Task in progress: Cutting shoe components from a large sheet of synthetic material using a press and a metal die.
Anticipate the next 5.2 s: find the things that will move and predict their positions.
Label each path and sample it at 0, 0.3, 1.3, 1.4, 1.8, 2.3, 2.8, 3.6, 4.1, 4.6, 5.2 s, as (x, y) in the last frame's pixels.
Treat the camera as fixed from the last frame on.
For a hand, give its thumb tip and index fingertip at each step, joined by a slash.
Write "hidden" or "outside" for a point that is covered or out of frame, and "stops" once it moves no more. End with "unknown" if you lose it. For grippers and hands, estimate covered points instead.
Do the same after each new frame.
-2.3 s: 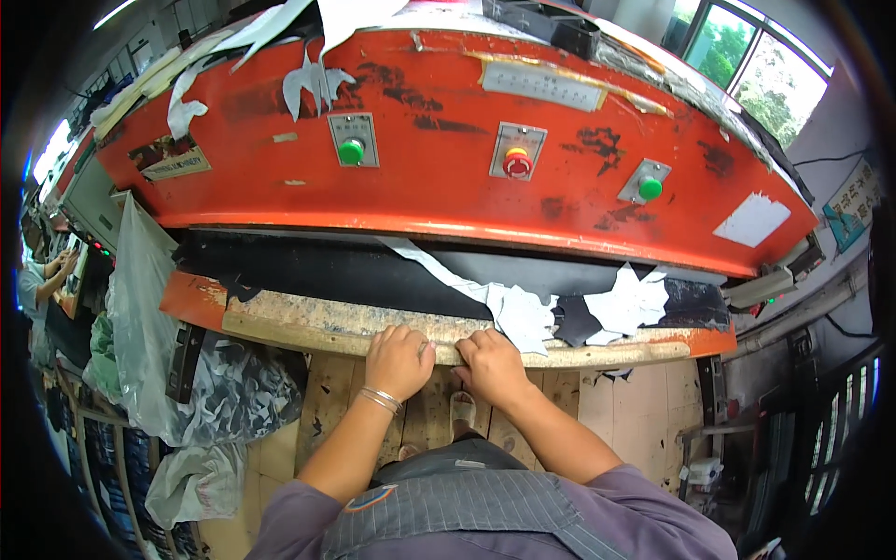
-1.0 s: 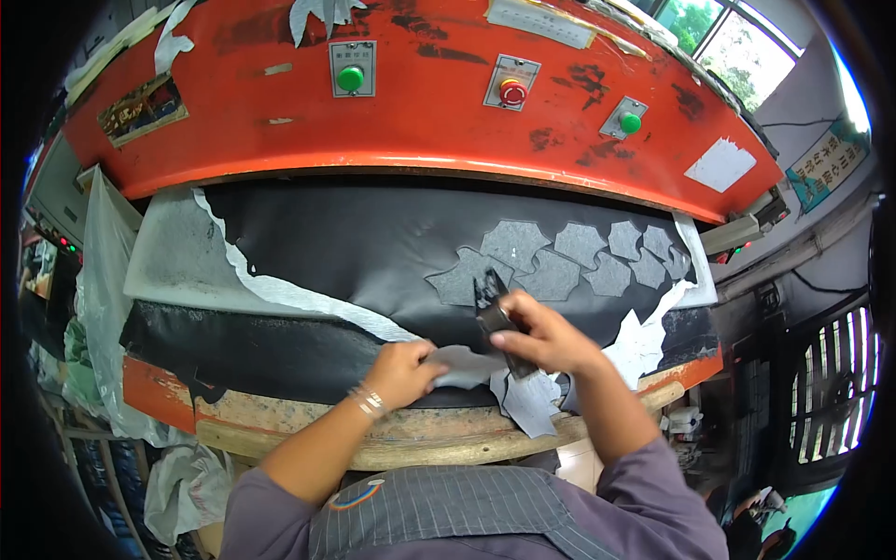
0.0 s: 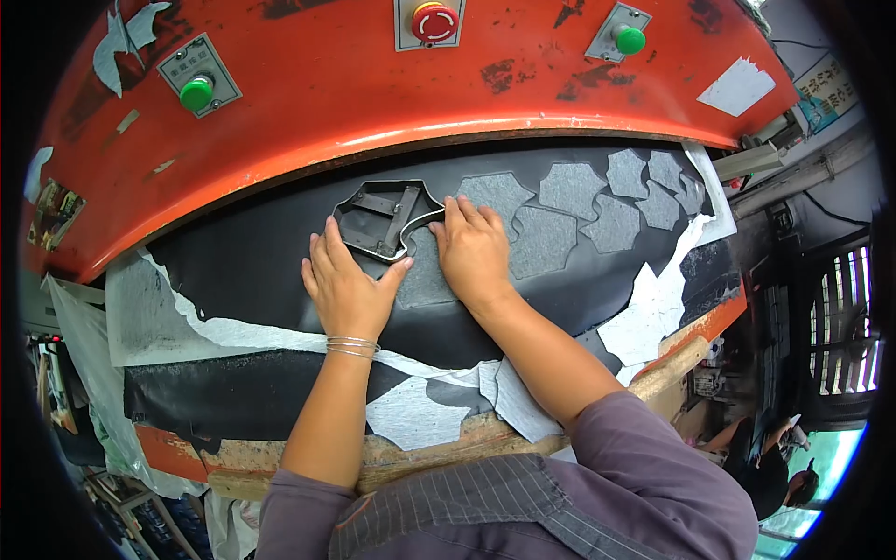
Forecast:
metal cutting die: (385, 220) (385, 217) (389, 254) (390, 259) (392, 276) (438, 291) (511, 404) (340, 332) (344, 328) (333, 329) (345, 359)
grey-backed cut shoe piece: hidden hidden hidden hidden hidden (389, 307) (461, 431) (392, 474) stops
left hand: (403, 264)/(328, 221) (403, 264)/(324, 222) (426, 455)/(414, 452) (421, 449)/(412, 448) (396, 461)/(405, 466) (365, 275)/(433, 281) (460, 452)/(468, 434) (334, 379)/(282, 330) (317, 373)/(283, 331) (265, 333)/(233, 306) (342, 503)/(330, 505)
right hand: (435, 228)/(450, 201) (433, 229)/(446, 196) (459, 474)/(448, 443) (457, 465)/(448, 440) (378, 391)/(393, 345) (451, 356)/(443, 322) (528, 433)/(524, 438) (403, 331)/(393, 292) (402, 320)/(394, 298) (586, 174)/(596, 137) (536, 442)/(544, 402)

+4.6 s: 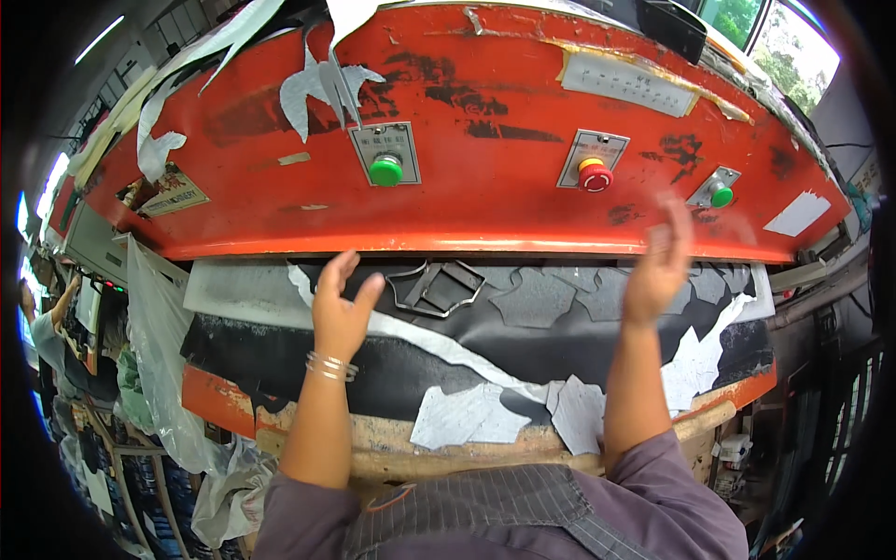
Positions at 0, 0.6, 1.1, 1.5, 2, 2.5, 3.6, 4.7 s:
metal cutting die: (435, 288) (437, 314) (438, 333) (439, 348) (449, 504) (424, 501) (412, 327) hidden
left hand: (379, 280)/(351, 252) (410, 425)/(395, 426) (418, 446)/(409, 444) (397, 453)/(405, 445) (403, 479)/(457, 469) (384, 491)/(374, 459) (418, 384)/(346, 337) (394, 534)/(381, 535)
right hand: (652, 226)/(666, 200) (568, 406)/(582, 378) (476, 462)/(475, 442) (419, 394)/(436, 378) (451, 551)/(456, 527) (428, 540)/(407, 521) (456, 357)/(458, 330) (640, 382)/(649, 348)

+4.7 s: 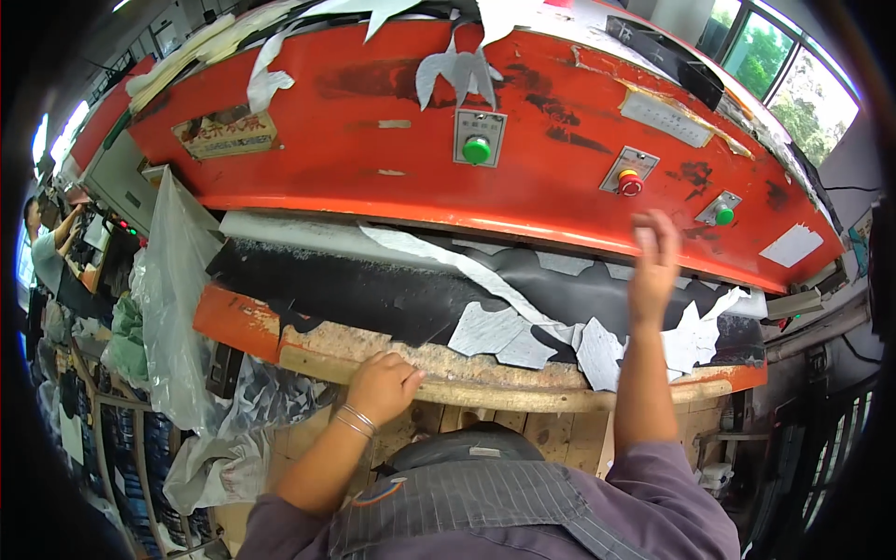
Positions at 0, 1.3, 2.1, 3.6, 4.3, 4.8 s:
metal cutting die: hidden (484, 327) (387, 330) (394, 254) (371, 266) (378, 262)
grey-backed cut shoe piece: hidden (470, 324) (369, 361) (420, 366) stops
left hand: (424, 377)/(410, 381) (469, 330)/(483, 312) (372, 360)/(373, 340) (360, 289)/(337, 256) (337, 299)/(319, 267) (344, 296)/(326, 266)
right hand: (643, 229)/(650, 210) (491, 367)/(479, 351) (433, 353)/(406, 353) (434, 276)/(427, 240) (422, 290)/(428, 251) (421, 285)/(423, 252)

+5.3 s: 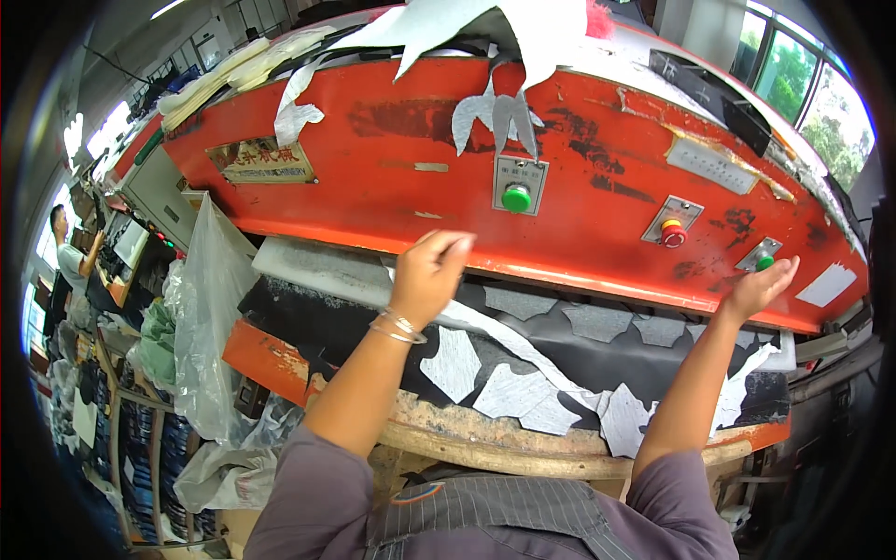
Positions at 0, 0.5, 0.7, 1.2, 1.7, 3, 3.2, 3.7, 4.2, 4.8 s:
metal cutting die: hidden hidden hidden (426, 299) (383, 349) (432, 516) (438, 498) (617, 373) stops
grey-backed cut shoe piece: (512, 392) (512, 392) (512, 392) (512, 392) (512, 392) (512, 392) (512, 392) (512, 392) (512, 392) (585, 499)
grey-backed cut shoe piece: hidden hidden hidden hidden hidden hidden hidden (417, 422) (483, 458) (522, 495)
bunch of cut shoe pieces: (728, 400) (728, 400) (728, 400) (728, 400) (728, 400) (728, 400) (728, 400) (728, 400) (700, 464) (640, 482)
left hand: (463, 244)/(468, 240) (473, 395)/(458, 396) (453, 425)/(443, 426) (438, 457)/(426, 456) (379, 410)/(363, 377) (441, 480)/(462, 483) (444, 465)/(457, 459) (419, 438)/(391, 393) (490, 465)/(470, 430) (530, 497)/(512, 470)
right hand: (790, 265)/(792, 254) (572, 409)/(592, 366) (474, 455)/(479, 422) (455, 486)/(465, 461) (389, 374)/(406, 324) (445, 494)/(430, 484) (462, 483)/(454, 474) (639, 355)/(642, 356) (640, 471)/(675, 449) (697, 448)/(728, 427)

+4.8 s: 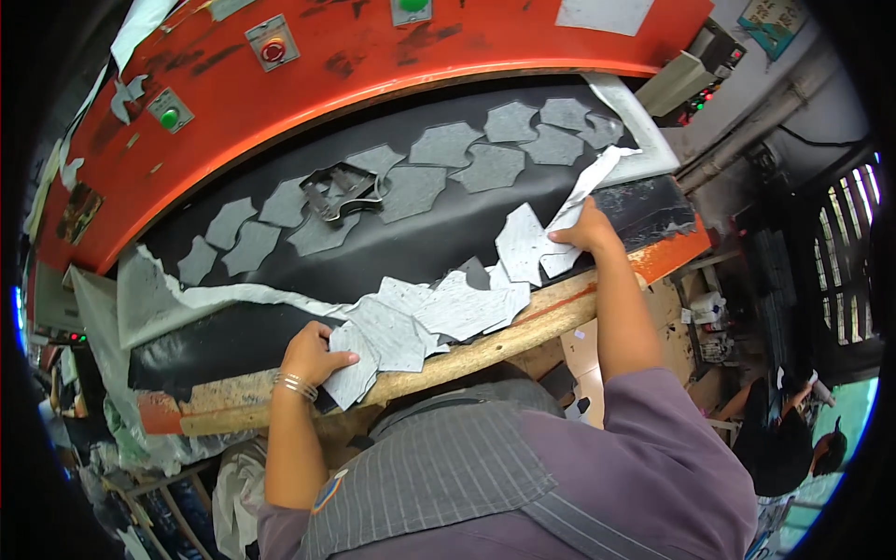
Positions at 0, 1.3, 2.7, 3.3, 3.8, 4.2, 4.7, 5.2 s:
metal cutting die: (343, 192) (343, 192) (343, 192) (343, 192) (324, 178) (309, 168) (240, 291) (228, 356)
large black synthetic sheet: (399, 210) (399, 210) (399, 210) (399, 210) (399, 210) (399, 210) (399, 210) (303, 197)
bunch of cut shoe pieces: (476, 297) (434, 291) (360, 307) (247, 486) outside hidden hidden hidden
left hand: (355, 362)/(325, 341) (407, 301)/(388, 290) (364, 293)/(364, 277) (255, 446)/(252, 418) outside outside (174, 415)/(173, 404) (215, 234)/(202, 223)
right hand: (554, 239)/(588, 205) (463, 289)/(457, 242) (408, 253)/(402, 247) (225, 429)/(216, 422) (179, 404)/(128, 372) (302, 195)/(301, 134) (264, 317)/(232, 281) (251, 269)/(254, 260)

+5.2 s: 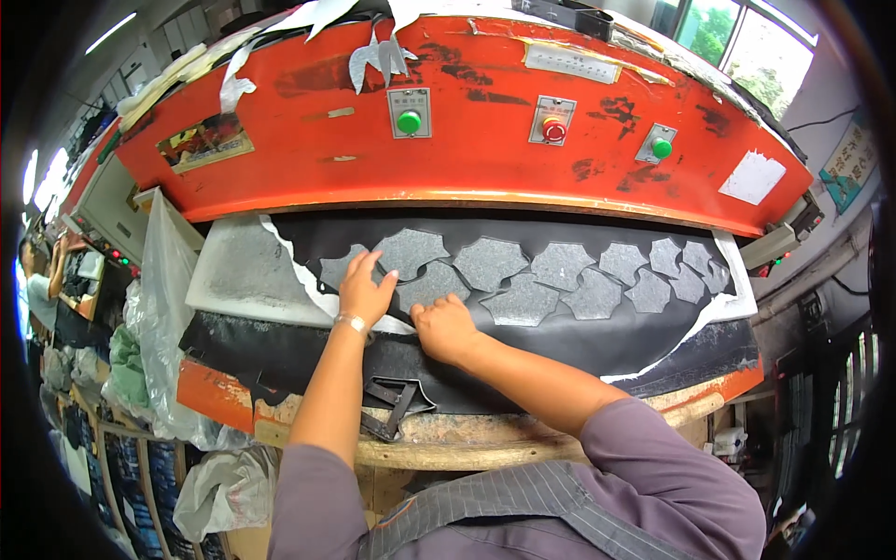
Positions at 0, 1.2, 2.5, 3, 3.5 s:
large black synthetic sheet: (504, 287) (529, 279) (596, 240) (592, 242) (585, 250)
black and white scrap strip: hidden (505, 372) (733, 382) (728, 356) (748, 500)
left hand: (391, 273)/(376, 252) (411, 238)/(397, 213) (511, 247)/(496, 220) (505, 247)/(488, 223) (512, 254)/(490, 228)
right hand: (422, 325)/(425, 317) (474, 416)/(502, 421) (742, 392)/(738, 401) (736, 373)/(730, 372) (790, 462)/(786, 469)

